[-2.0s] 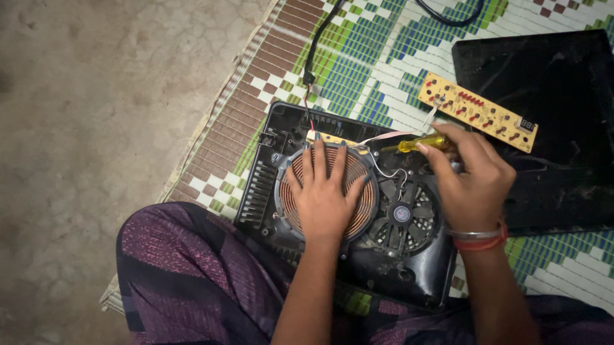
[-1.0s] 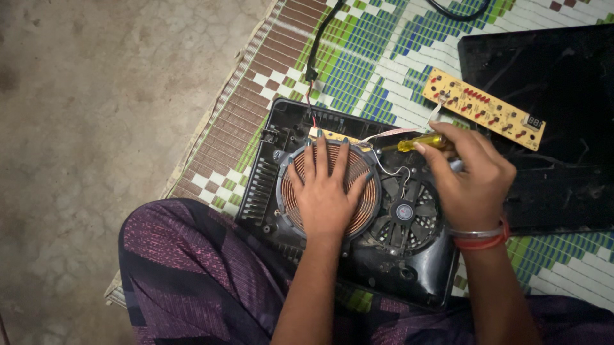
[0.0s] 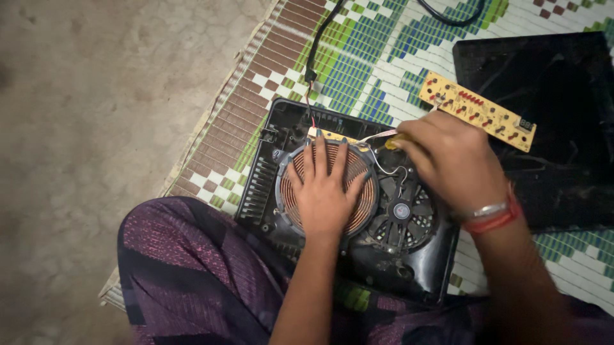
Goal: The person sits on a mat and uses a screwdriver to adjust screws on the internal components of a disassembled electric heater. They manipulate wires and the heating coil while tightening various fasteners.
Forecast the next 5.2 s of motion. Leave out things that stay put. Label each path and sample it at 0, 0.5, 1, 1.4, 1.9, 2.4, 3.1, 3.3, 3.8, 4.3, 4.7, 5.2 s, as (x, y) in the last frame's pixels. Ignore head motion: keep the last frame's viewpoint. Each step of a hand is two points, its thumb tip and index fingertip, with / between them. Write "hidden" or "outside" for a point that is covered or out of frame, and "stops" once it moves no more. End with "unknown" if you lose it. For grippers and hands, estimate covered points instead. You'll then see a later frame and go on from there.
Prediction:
yellow-handled screwdriver: (395, 144) (391, 139) (397, 142) (389, 142) (407, 130) (398, 130) (394, 134) (393, 133) stops
right hand: (399, 141)/(402, 128) (389, 140)/(401, 124) (398, 147)/(408, 133) (381, 135)/(416, 132) (385, 135)/(404, 125) (398, 133)/(405, 113) (396, 134)/(397, 123) (396, 136)/(398, 117) (385, 128)/(411, 116) (399, 130)/(387, 114) (392, 132)/(399, 112) (386, 120)/(405, 114)

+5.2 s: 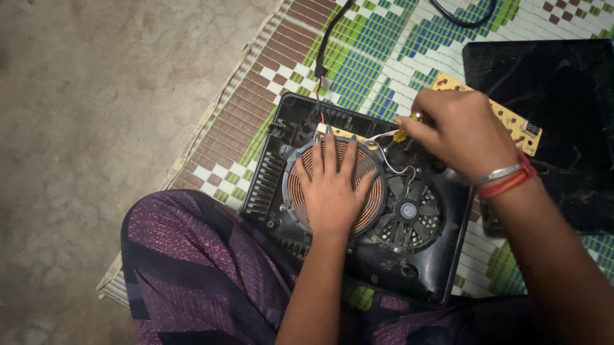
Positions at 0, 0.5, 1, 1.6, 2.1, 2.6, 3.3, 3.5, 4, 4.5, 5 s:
right hand: (399, 121)/(418, 116) (415, 130)/(408, 117) (394, 129)/(420, 119) (401, 121)/(424, 124) (406, 130)/(396, 117) (407, 127)/(411, 116) (410, 124)/(407, 113) (403, 126)/(407, 116) (406, 124)/(412, 119) (386, 130)/(419, 124) (388, 132)/(409, 121)

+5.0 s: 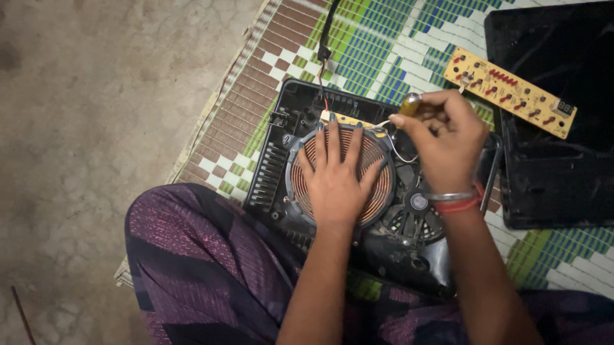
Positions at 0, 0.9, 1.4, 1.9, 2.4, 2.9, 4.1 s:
yellow-handled screwdriver: (406, 111) (421, 116) (410, 115) (411, 115) (412, 119) (425, 122) (422, 119)
left hand: (381, 162)/(357, 127) (381, 162)/(357, 127) (381, 160)/(356, 124) (381, 160)/(357, 124) (383, 158)/(360, 121) (383, 157)/(358, 121) (387, 151)/(361, 115)
right hand: (396, 116)/(418, 103) (421, 98)/(429, 82) (420, 107)/(423, 90) (415, 117)/(432, 96) (409, 105)/(430, 95) (436, 124)/(438, 112) (422, 115)/(441, 110)

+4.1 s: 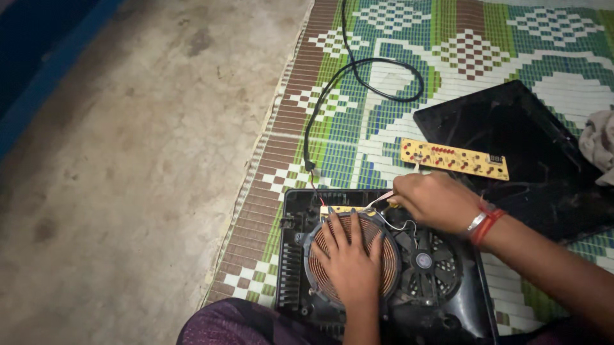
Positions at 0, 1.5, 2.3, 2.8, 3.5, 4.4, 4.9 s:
yellow-handled screwdriver: (394, 203) hidden (376, 197) (380, 194) (379, 196) (387, 201) (386, 197)
right hand: (393, 200)/(405, 194) (382, 203)/(403, 191) (377, 203)/(376, 191) (376, 202)/(373, 186) (366, 196)/(375, 185) (388, 194)/(381, 184) (372, 204)/(388, 191)

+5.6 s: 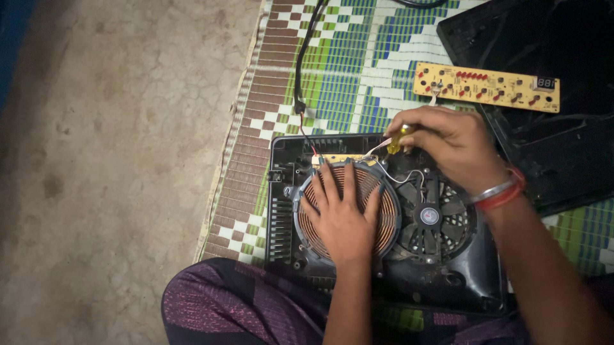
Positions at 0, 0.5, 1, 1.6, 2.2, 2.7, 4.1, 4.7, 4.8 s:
yellow-handled screwdriver: (396, 144) (402, 139) (392, 143) (386, 136) (423, 152) (430, 150) (406, 148) hidden hidden
left hand: (377, 188)/(345, 163) (377, 187)/(345, 162) (379, 186)/(347, 160) (379, 187)/(346, 162) (384, 181)/(351, 156) stops
right hand: (404, 132)/(391, 124) (400, 115)/(409, 101) (397, 138)/(381, 123) (390, 124)/(374, 120) (420, 159)/(435, 147) (433, 158)/(432, 145) (426, 153)/(409, 146) (407, 138)/(417, 134) (408, 144)/(416, 135)

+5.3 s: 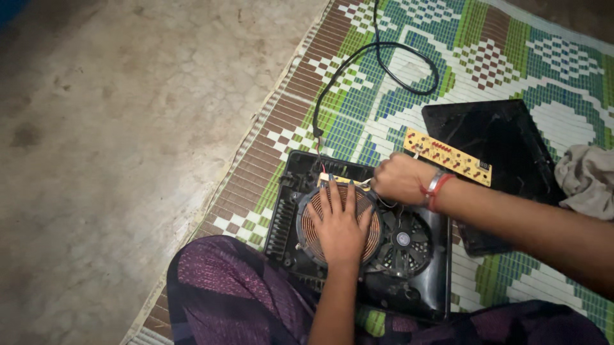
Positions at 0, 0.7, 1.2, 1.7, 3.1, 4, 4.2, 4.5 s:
left hand: (370, 209)/(349, 183) (370, 207)/(348, 183) (371, 207)/(349, 183) (371, 209)/(350, 184) (371, 208)/(349, 183) (371, 208)/(350, 184) (372, 209)/(350, 183) (371, 240)/(345, 189)
right hand: (384, 187)/(387, 184) (383, 184)/(387, 185) (384, 173)/(384, 172) (381, 184)/(387, 187) (380, 178)/(388, 166) (386, 190)/(391, 190) stops

